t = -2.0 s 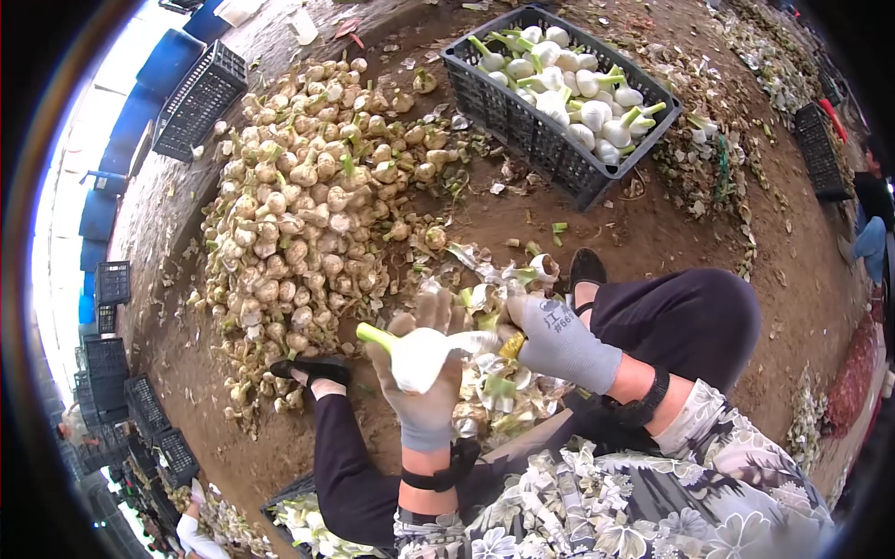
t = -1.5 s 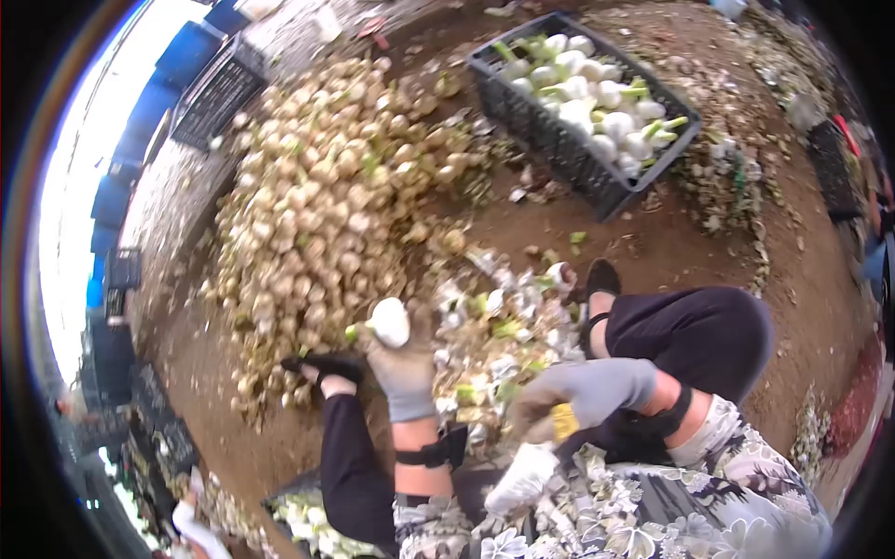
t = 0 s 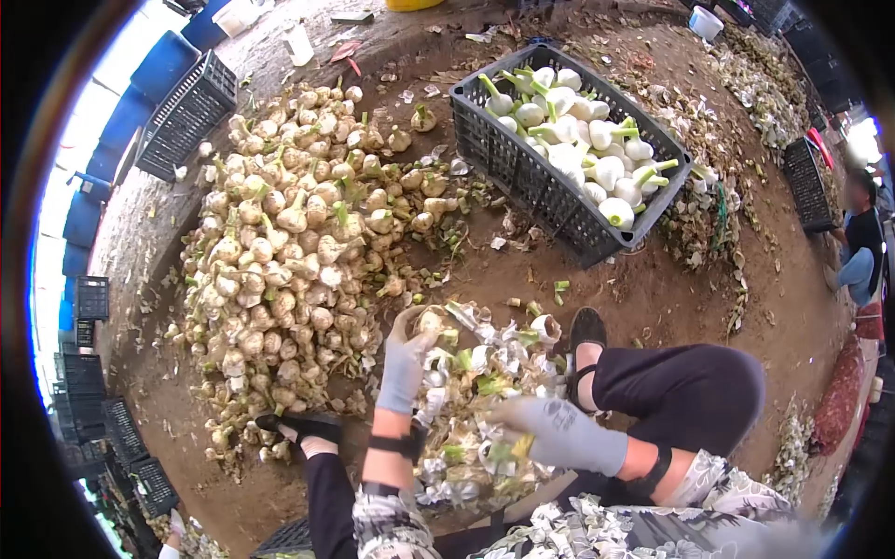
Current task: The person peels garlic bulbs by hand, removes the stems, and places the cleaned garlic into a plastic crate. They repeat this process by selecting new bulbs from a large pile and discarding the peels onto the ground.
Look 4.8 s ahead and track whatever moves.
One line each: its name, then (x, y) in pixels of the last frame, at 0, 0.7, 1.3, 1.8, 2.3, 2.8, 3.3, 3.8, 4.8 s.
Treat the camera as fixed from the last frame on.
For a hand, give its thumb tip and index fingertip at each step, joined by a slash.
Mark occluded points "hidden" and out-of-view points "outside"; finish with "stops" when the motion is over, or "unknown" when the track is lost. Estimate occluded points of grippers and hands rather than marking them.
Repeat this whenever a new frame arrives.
small knife with yellow handle: (520, 447) (572, 412) (536, 433) (549, 446) (560, 438) (541, 488) (530, 466) (533, 452) (541, 413)
garlic bulb with green stem: (431, 324) (529, 443) (508, 442) (491, 441) (484, 457) (291, 497) hidden hidden hidden
garlic bulb with green stem: (393, 285) (393, 285) (393, 285) (393, 285) (393, 285) (393, 284) (393, 282) (393, 280) (503, 422)
left hand: (433, 333)/(430, 313) (526, 448)/(518, 439) (477, 456)/(495, 418) (460, 415)/(494, 399) (454, 437)/(479, 421) (277, 506)/(272, 485) (256, 540)/(249, 509) (403, 294)/(401, 274) (517, 438)/(482, 407)
right hand: (510, 445)/(494, 423) (544, 405)/(542, 420) (533, 449)/(518, 403) (535, 461)/(526, 418) (523, 458)/(533, 449) (541, 486)/(521, 480) (536, 462)/(520, 456) (517, 455)/(502, 440) (528, 390)/(514, 394)

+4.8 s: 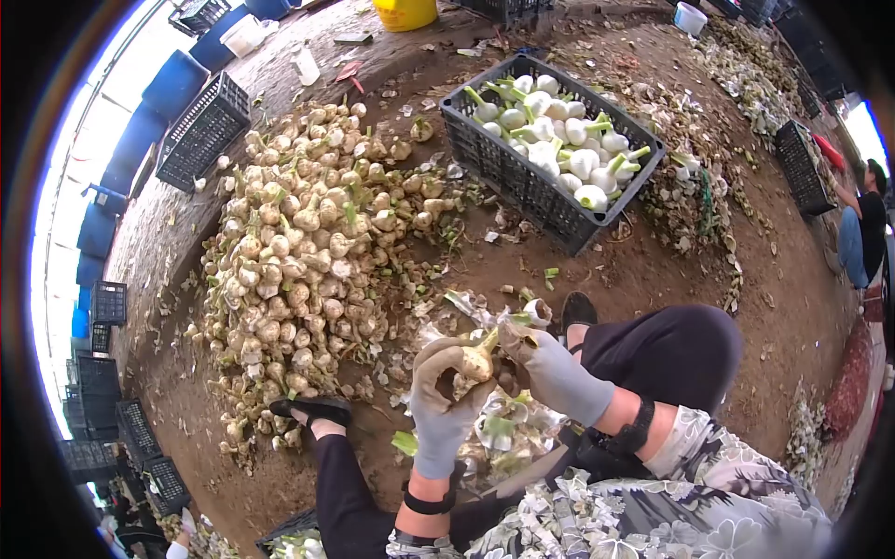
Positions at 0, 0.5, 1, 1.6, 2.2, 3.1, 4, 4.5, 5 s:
small knife with yellow handle: (512, 361) (528, 357) (514, 378) (517, 386) (516, 416) (509, 408) (510, 388) (511, 429) (502, 420)
garlic bulb with green stem: (475, 363) (483, 374) (464, 369) (468, 382) (433, 396) (439, 385) (472, 382) (411, 391) hidden
left hand: (490, 381)/(455, 347) (508, 400)/(465, 358) (462, 381)/(450, 352) (464, 376)/(461, 356) (410, 402)/(416, 375) (413, 391)/(423, 371) (457, 390)/(449, 374) (386, 399)/(394, 375) outside/(267, 546)
right hand: (498, 338)/(488, 345) (495, 352)/(504, 365) (482, 376)/(492, 361) (493, 388)/(496, 379) (508, 411)/(503, 392) (510, 396)/(506, 382) (507, 369)/(485, 330) (513, 422)/(495, 419) (485, 417)/(474, 405)

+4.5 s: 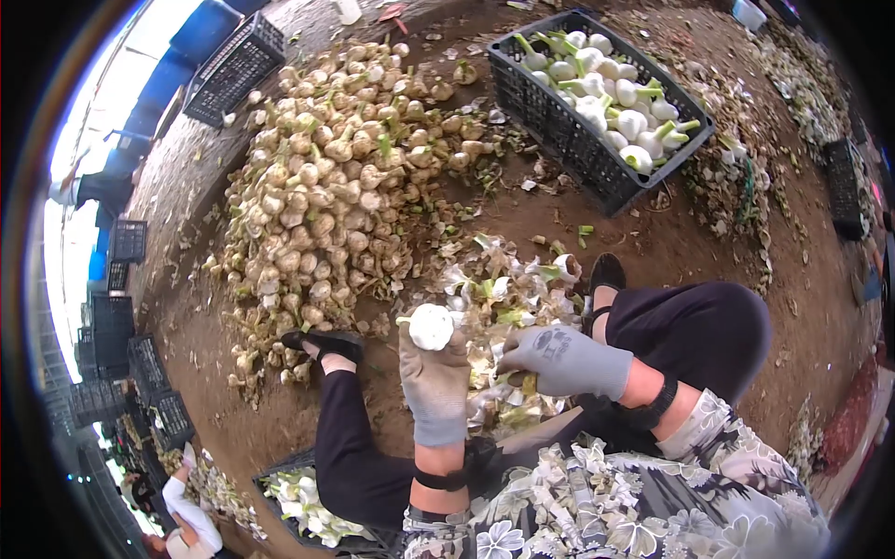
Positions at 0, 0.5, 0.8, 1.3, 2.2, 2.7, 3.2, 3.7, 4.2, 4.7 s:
small knife with yellow handle: (529, 382) (521, 370) (520, 371) (517, 371) (520, 341) (565, 313) (544, 338) (553, 337) (568, 332) (548, 417)
garlic bulb with green stem: hidden hidden hidden (378, 234) (416, 286) (517, 335) (489, 327) (488, 335) (487, 352) (375, 313)
left hand: (403, 333)/(415, 308) (269, 500)/(260, 482) (261, 418)/(259, 398) (385, 253)/(378, 233) (427, 306)/(401, 272) (519, 346)/(508, 327) (494, 352)/(468, 302) (446, 307)/(491, 304) (454, 330)/(487, 322) (355, 321)/(364, 290)
right hand: (532, 375)/(514, 369) (504, 365)/(494, 350) (507, 366)/(495, 349) (508, 360)/(497, 342) (490, 331)/(480, 313) (534, 297)/(541, 328) (515, 337)/(513, 312) (520, 342)/(520, 336) (531, 363)/(526, 344) (533, 434)/(532, 422)

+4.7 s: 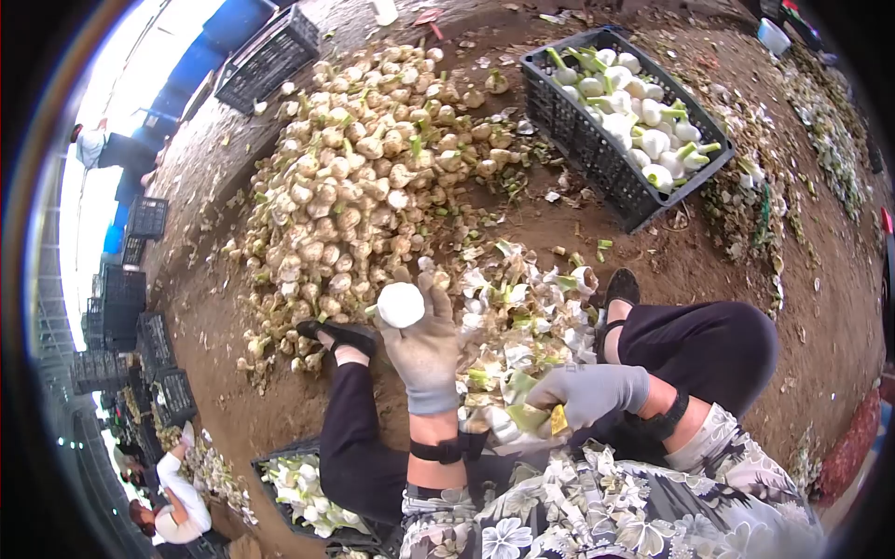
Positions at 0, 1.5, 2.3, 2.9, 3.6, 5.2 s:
small knife with yellow handle: (558, 418) hidden hidden (572, 320) (574, 315) hidden
garlic bulb with green stem: hidden (383, 263) (514, 317) (520, 335) (510, 324) hidden
left hand: (379, 310)/(391, 281) (404, 271)/(383, 260) (526, 342)/(494, 302) (544, 370)/(503, 318) (521, 347)/(489, 302) unknown
right hand: (542, 433)/(542, 422) (531, 376)/(510, 354) (552, 281)/(531, 302) (542, 307)/(537, 326) (535, 309)/(535, 316) unknown

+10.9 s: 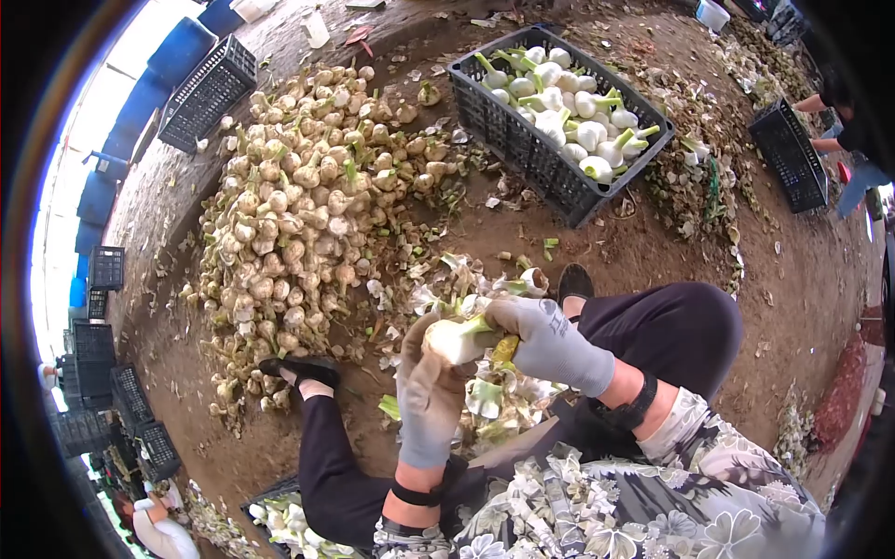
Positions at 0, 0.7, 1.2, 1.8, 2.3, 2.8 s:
small knife with yellow handle: (505, 351) (520, 359) (519, 321) (497, 384) (496, 397) (496, 401)
garlic bulb with green stem: (450, 342) (449, 361) (433, 366) (452, 365) (370, 370) (247, 536)
left hand: (446, 358)/(430, 319) (412, 335)/(465, 325) (427, 377)/(429, 335) (474, 366)/(454, 335) (330, 381)/(338, 341) (246, 550)/(230, 518)
right hand: (485, 342)/(491, 325) (480, 369)/(486, 362) (500, 318)/(507, 307) (491, 369)/(475, 350) (494, 387)/(491, 378) (481, 397)/(467, 387)

